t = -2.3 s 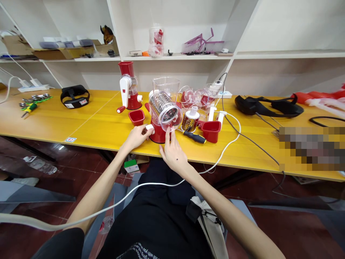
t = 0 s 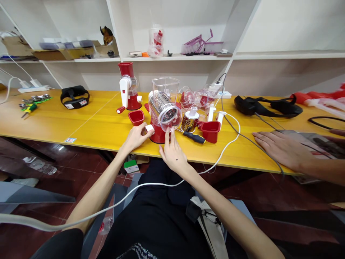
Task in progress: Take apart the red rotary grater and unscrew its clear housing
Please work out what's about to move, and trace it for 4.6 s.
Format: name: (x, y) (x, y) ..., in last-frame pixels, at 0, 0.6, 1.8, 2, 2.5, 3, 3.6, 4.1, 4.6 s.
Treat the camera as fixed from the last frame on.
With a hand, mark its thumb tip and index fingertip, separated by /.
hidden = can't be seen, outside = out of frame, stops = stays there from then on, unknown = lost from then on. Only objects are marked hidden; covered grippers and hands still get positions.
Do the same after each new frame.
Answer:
left hand: (154, 130)/(146, 134) (154, 131)/(146, 133) (154, 133)/(148, 132) (154, 133)/(148, 132) (153, 134)/(149, 131) (151, 134)/(149, 130) (154, 129)/(147, 129) (148, 123)/(145, 138) (152, 126)/(148, 133)

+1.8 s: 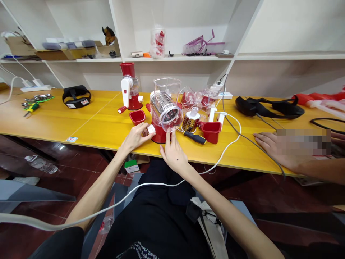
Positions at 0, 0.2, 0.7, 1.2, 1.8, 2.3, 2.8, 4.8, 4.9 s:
red rotary grater with clear housing: (164, 114) (164, 115) (164, 114) (164, 113) (164, 112) (164, 113) (163, 113) (158, 109) (158, 109)
left hand: (155, 133)/(149, 132) (155, 133)/(149, 132) (154, 134)/(150, 131) (152, 134)/(150, 130) (155, 129)/(148, 129) (149, 123)/(146, 138) (153, 126)/(149, 133) (152, 130)/(148, 128) (152, 129)/(149, 127)

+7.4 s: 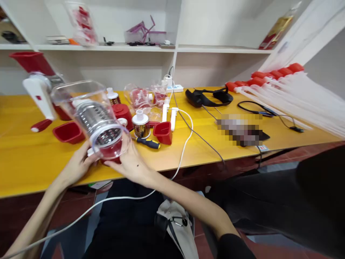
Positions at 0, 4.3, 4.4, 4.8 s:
red rotary grater with clear housing: (98, 126) (111, 130) (111, 129) (104, 128)
left hand: (101, 151)/(96, 151) (102, 155)/(94, 164) stops

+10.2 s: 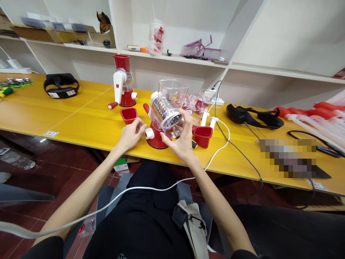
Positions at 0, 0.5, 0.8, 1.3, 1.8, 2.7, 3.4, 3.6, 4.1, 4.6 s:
red rotary grater with clear housing: (165, 115) (166, 115) (166, 116) (165, 116) (166, 116) (165, 116) (166, 115) (167, 116) (167, 117) (176, 118)
white crank handle with red grip: hidden (150, 108) (149, 108) (148, 108) (148, 108) (148, 107) (149, 106) (149, 107) (145, 112) (151, 117)
left hand: (146, 125)/(142, 128) (134, 126)/(120, 102) (135, 127)/(128, 109) (132, 127)/(129, 110) (134, 125)/(131, 110) (130, 124)/(121, 109) (134, 117)/(128, 109) (149, 120)/(142, 107) (153, 124)/(149, 112) (159, 130)/(153, 115)
right hand: (162, 134)/(179, 110) (163, 136)/(179, 111) (162, 136)/(179, 111) (163, 136)/(179, 110) (163, 135)/(179, 110) (163, 135)/(180, 108) (163, 134)/(180, 108) (165, 135)/(180, 106) (170, 134)/(182, 105) (182, 129)/(190, 106)

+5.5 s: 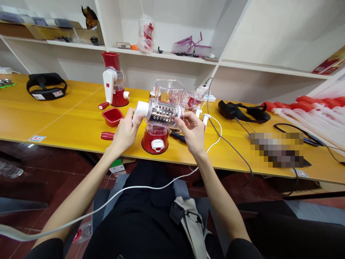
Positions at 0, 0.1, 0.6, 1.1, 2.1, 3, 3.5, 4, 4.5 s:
red rotary grater with clear housing: (163, 117) (163, 116) (164, 116) (163, 116) (162, 117) (159, 114) (145, 106) (142, 103) (142, 103)
white crank handle with red grip: (134, 123) (134, 123) (135, 122) (133, 127) (132, 130) (101, 112) (113, 121) (149, 126) (166, 138)
left hand: (142, 114)/(139, 119) (142, 115)/(140, 119) (142, 115)/(138, 120) (136, 116)/(138, 128) (136, 112)/(135, 133) (88, 94)/(107, 117) (107, 101)/(122, 124) (157, 126)/(157, 130) (164, 137)/(162, 123)
right hand: (174, 119)/(175, 116) (172, 120)/(170, 119) (170, 120)/(169, 119) (172, 120)/(170, 120) (173, 119)/(171, 119) (170, 117)/(168, 118) (153, 106)/(153, 110) (172, 122)/(167, 118) (171, 132)/(166, 123)

